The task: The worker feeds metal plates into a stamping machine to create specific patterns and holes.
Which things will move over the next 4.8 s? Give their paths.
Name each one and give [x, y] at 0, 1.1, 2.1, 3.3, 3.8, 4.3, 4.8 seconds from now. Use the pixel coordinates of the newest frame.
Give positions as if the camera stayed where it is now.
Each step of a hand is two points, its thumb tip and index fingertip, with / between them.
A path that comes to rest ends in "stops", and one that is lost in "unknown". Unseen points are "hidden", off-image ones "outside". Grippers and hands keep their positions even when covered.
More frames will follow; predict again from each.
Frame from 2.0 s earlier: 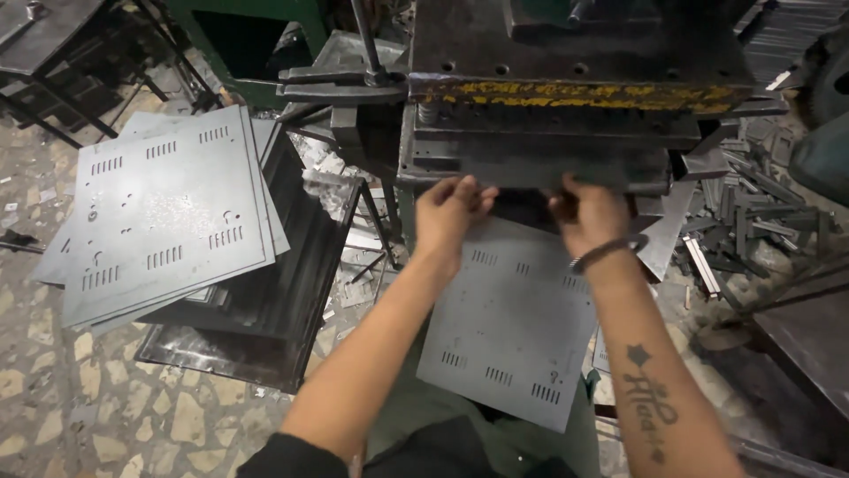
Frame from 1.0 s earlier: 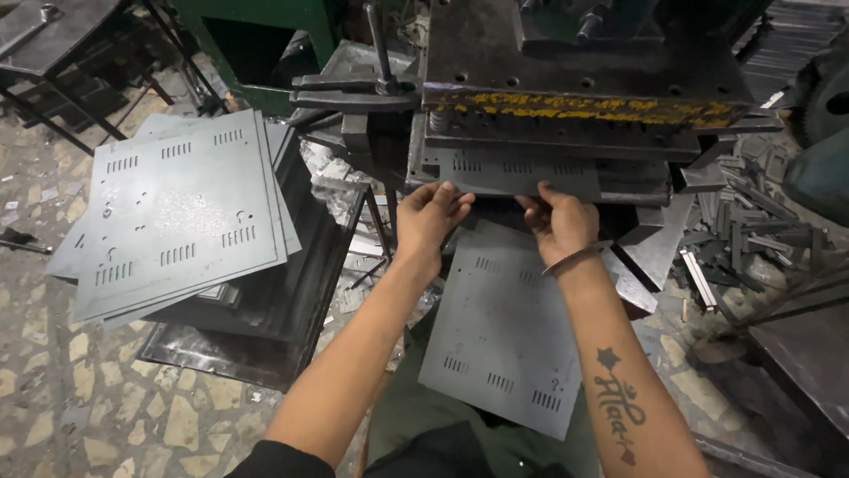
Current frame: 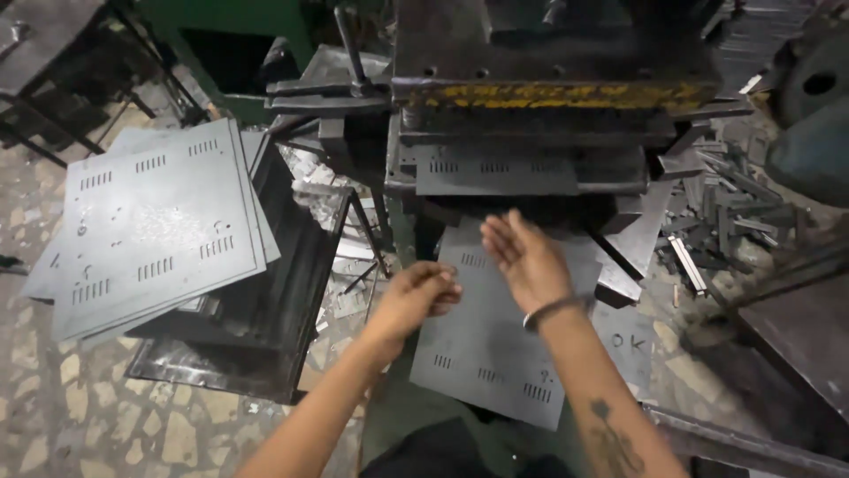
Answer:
perforated grey metal plate: [157, 223] hidden [546, 171] [501, 176] [493, 174] [516, 324] [504, 324]
perforated grey metal plate: hidden hidden [178, 223] [178, 217] [60, 320] [271, 289] [544, 248]
right hand: [512, 211]/[505, 218] [500, 428]/[485, 426] [567, 182]/[564, 186] [522, 189]/[516, 190] [512, 181]/[506, 182] [527, 412]/[515, 413] [570, 336]/[548, 340]

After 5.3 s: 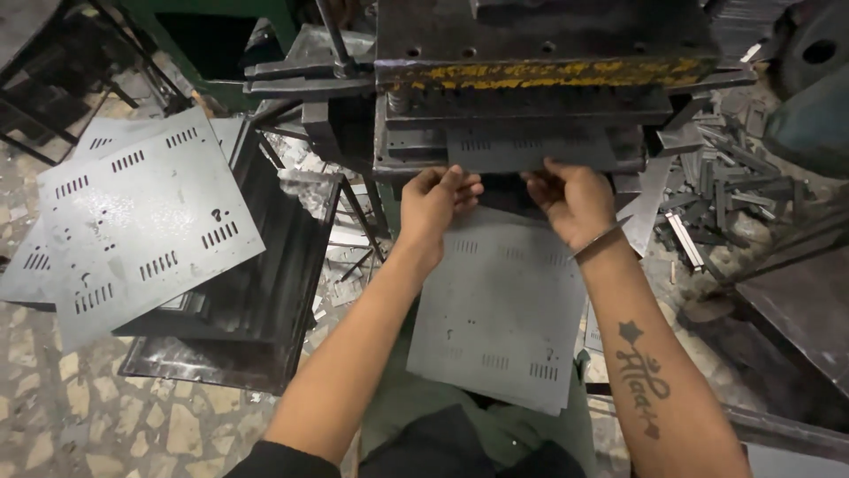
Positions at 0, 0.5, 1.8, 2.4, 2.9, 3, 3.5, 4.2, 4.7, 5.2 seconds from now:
perforated grey metal plate: [528, 149] [498, 152] [496, 201] [496, 262] [496, 308] stops
perforated grey metal plate: [146, 219] [146, 219] [73, 313] [497, 266] [529, 146] [524, 143] [507, 152] [493, 152] [493, 152] [502, 166]
perforated grey metal plate: hidden hidden [144, 196] [144, 196] [144, 196] [144, 196] [144, 196] [148, 213] [114, 281] [113, 279]
left hand: [454, 168]/[461, 174] [423, 179]/[432, 182] outside/[28, 384] [416, 275]/[421, 265] [456, 164]/[460, 168] [452, 164]/[460, 168] [382, 176]/[395, 173] [100, 235]/[27, 240] [56, 386]/[67, 355] [97, 406]/[76, 355]
right hand: [550, 158]/[549, 164] [515, 161]/[516, 167] [512, 262]/[493, 275] [504, 391]/[500, 375] [549, 152]/[550, 159] [545, 151]/[546, 157] [523, 158]/[527, 161] [515, 163]/[513, 165] [515, 162]/[515, 162] [523, 169]/[518, 168]

